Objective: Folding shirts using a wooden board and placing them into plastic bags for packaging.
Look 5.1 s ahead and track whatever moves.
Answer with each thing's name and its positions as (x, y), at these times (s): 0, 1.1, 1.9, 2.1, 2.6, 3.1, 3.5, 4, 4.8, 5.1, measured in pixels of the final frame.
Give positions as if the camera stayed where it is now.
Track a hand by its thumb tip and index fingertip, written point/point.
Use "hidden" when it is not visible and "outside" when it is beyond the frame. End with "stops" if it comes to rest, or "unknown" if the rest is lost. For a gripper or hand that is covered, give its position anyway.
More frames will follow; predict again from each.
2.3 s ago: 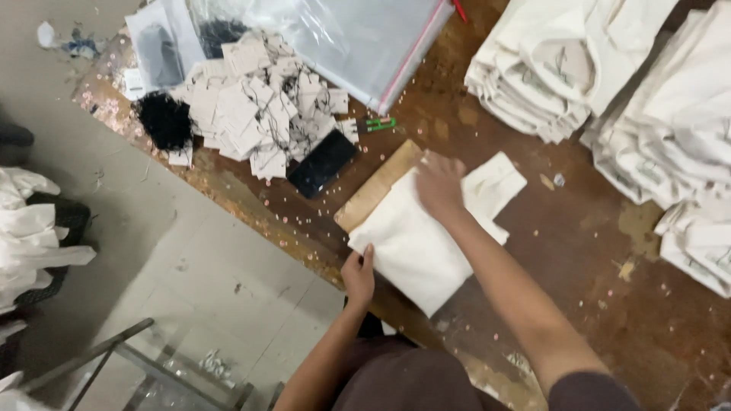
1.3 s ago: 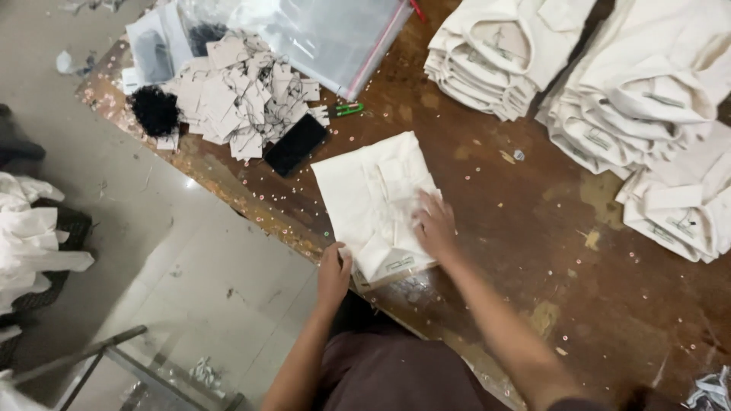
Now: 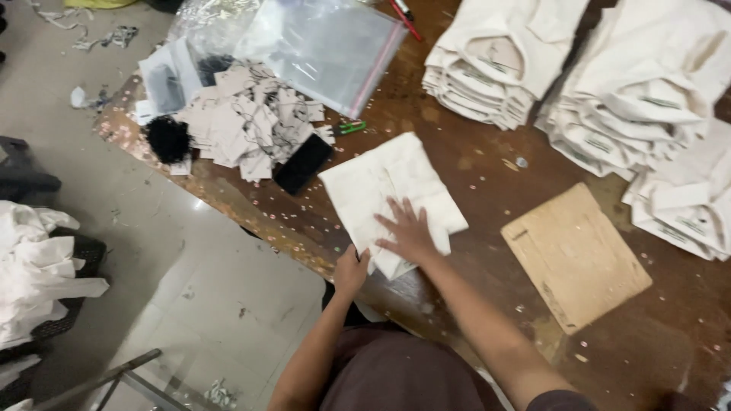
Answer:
cream collared shirt: (391, 203) (377, 168) (385, 177) (389, 161) (392, 206) (394, 202) stops
paper hang tag with black string: hidden hidden (454, 254) (438, 251) (441, 267) (430, 276) (392, 284) hidden hidden (400, 295)
left hand: (366, 252)/(362, 259) (323, 129)/(328, 122) (375, 240)/(385, 224) (384, 230)/(391, 212) (390, 260)/(389, 262) (398, 260)/(399, 259) (394, 244)/(396, 247) (397, 233)/(395, 239) (401, 266)/(416, 255) (400, 260)/(412, 245)
right hand: (378, 242)/(377, 218) (353, 193)/(365, 175) (474, 241)/(472, 250) (434, 249)/(435, 242) (405, 268)/(401, 270) (395, 264)/(394, 263) (403, 279)/(403, 272) (385, 286)/(394, 274) (405, 268)/(401, 271) (403, 263)/(399, 268)

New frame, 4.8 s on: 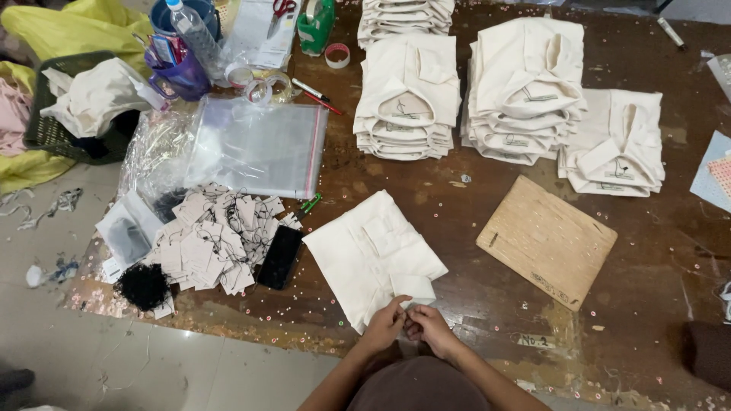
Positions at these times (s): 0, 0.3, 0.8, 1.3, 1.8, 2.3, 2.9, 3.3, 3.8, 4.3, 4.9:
cream collared shirt: (375, 257) (374, 256) (375, 257) (374, 255) (375, 254) (375, 255) (374, 257) (367, 246) (409, 272) (457, 231) (555, 47)
paper hang tag with black string: hidden (413, 342) (412, 340) (411, 339) (413, 339) (412, 339) (387, 307) (370, 277) (385, 293) (439, 255) (539, 80)
left hand: (403, 314)/(412, 298) (400, 309)/(404, 291) (401, 308)/(403, 289) (399, 307)/(404, 290) (399, 306)/(401, 288) (401, 306)/(404, 289) (390, 313)/(387, 295) (372, 306)/(373, 291) (387, 305)/(352, 283) (442, 258)/(423, 238) (543, 68)/(497, 62)
right hand: (408, 313)/(406, 318) (404, 310)/(403, 316) (404, 307)/(402, 315) (403, 306)/(402, 315) (404, 305)/(403, 314) (403, 306)/(401, 313) (407, 342)/(414, 321) (396, 264)/(401, 238) (424, 315)/(437, 300) (478, 233)/(487, 241) (578, 78)/(589, 66)

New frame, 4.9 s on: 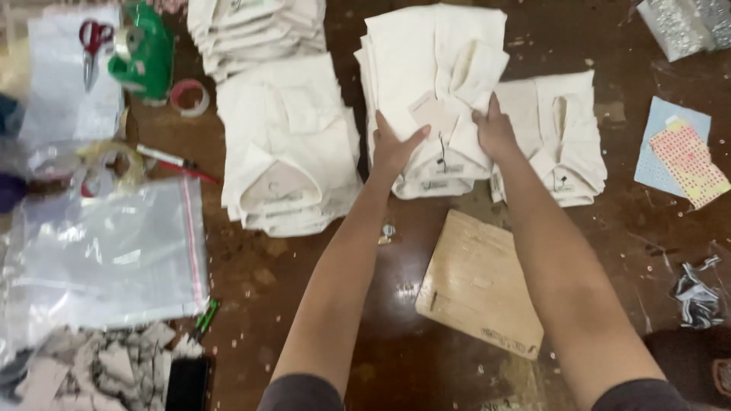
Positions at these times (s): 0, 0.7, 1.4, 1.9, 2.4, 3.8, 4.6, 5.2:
cream collared shirt: (436, 91) (428, 141) stops
wooden folding board: (485, 283) (485, 283) (485, 283) (485, 283) (485, 283) (485, 283) (512, 266) (592, 281)
paper hang tag with black string: (434, 115) (414, 110) (414, 110) (414, 110) (414, 110) (414, 110) hidden hidden
pale lavender-white shirt: hidden hidden outside outside outside (403, 401) (383, 368) (369, 365)
left hand: (427, 127)/(372, 112) outside outside outside outside outside (310, 372)/(295, 352) outside
right hand: (478, 114)/(489, 90) outside outside outside outside (370, 390)/(370, 362) (529, 310)/(569, 322) (669, 394)/(685, 392)

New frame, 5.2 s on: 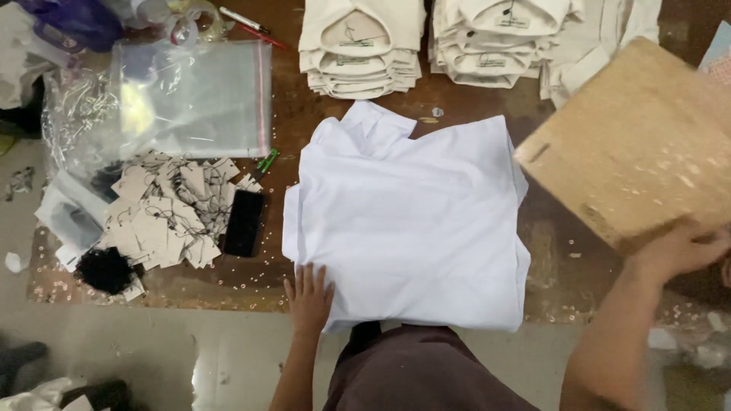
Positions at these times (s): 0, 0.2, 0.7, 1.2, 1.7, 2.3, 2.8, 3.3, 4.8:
wooden folding board: (634, 146) (434, 218) (331, 234) (327, 216) stops
pale lavender-white shirt: (409, 223) (391, 229) (412, 234) (412, 234) (416, 240) (419, 214) (409, 206) (407, 216) (404, 232)
left hand: (331, 286)/(322, 269) (295, 285)/(293, 274) (269, 274)/(260, 258) (303, 341)/(302, 328) (314, 305)/(323, 302) (354, 278)/(351, 262) (334, 127)/(324, 123) (340, 153)/(331, 155) (495, 298)/(500, 265)
right hand: (687, 217)/(702, 214) (482, 250)/(489, 248) (366, 271)/(379, 256) (480, 341)/(472, 341) (487, 309)/(482, 309) (485, 288)/(495, 272) (487, 165)/(489, 149) (490, 174)/(491, 167) (513, 205)/(522, 187)

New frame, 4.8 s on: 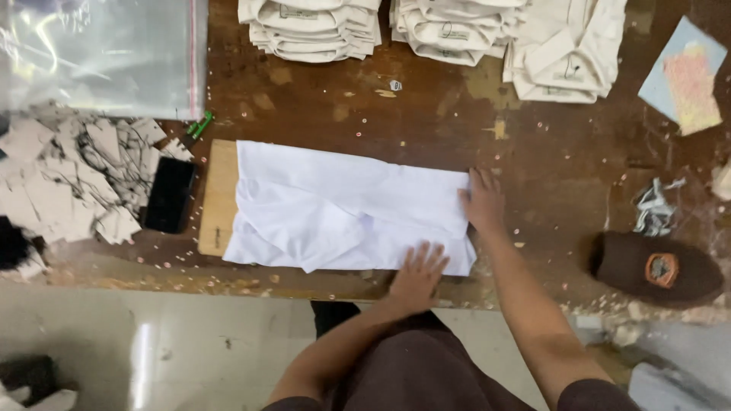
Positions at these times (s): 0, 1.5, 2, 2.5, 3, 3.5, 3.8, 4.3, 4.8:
wooden folding board: (219, 200) (309, 219) (354, 272) (353, 264) (356, 232) (447, 240) (463, 207) (398, 117) (398, 117)
pale lavender-white shirt: (352, 211) (317, 168) (328, 199) (326, 195) (317, 179) (317, 176) (299, 188) (293, 188) (303, 164)
left hand: (433, 284)/(441, 250) (241, 264)/(234, 264) (291, 260)/(279, 255) (279, 248)/(275, 245) (271, 227)/(277, 233) (283, 228)/(275, 234) (254, 234)/(252, 247) (262, 235)/(224, 228) (249, 188)/(241, 168)
right hand: (461, 188)/(472, 171) (348, 164)/(343, 145) (384, 201)/(387, 194) (393, 248)/(399, 242) (350, 227)/(359, 232) (494, 265)/(491, 270) (491, 238)/(504, 242) (313, 177)/(332, 165) (263, 168)/(276, 165)

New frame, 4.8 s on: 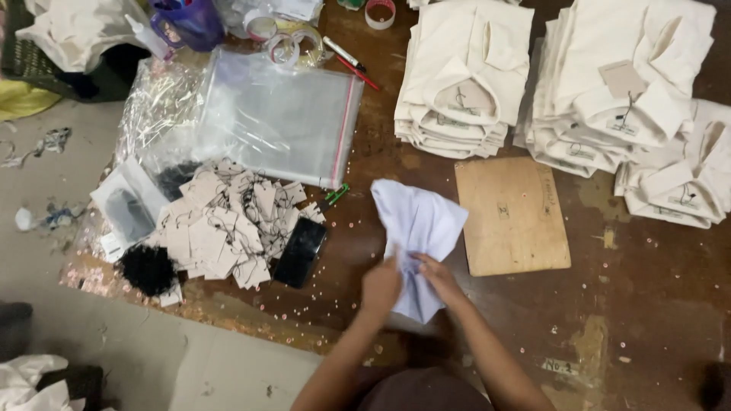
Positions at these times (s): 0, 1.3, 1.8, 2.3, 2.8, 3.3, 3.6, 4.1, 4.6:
pale lavender-white shirt: (418, 245) (476, 303) (543, 355) (509, 379) (539, 355) (500, 350) (470, 288) (463, 296) (475, 275)
clear plastic bag: hidden (386, 260) (403, 284) (399, 300) (406, 283) (471, 321) (504, 342) (467, 312) (481, 284)
left hand: (394, 272)/(387, 252) (420, 335)/(416, 326) (473, 354)/(470, 322) (456, 361)/(455, 335) (471, 328)/(475, 307) (521, 391)/(536, 378) outside (440, 352)/(406, 336) (544, 359)/(536, 334)
right hand: (418, 260)/(416, 253) (473, 312)/(476, 309) (535, 373)/(540, 364) (527, 406)/(521, 387) (545, 397)/(547, 377) (508, 382)/(505, 367) (475, 322)/(482, 313) (443, 378)/(429, 353) (449, 355)/(449, 334)

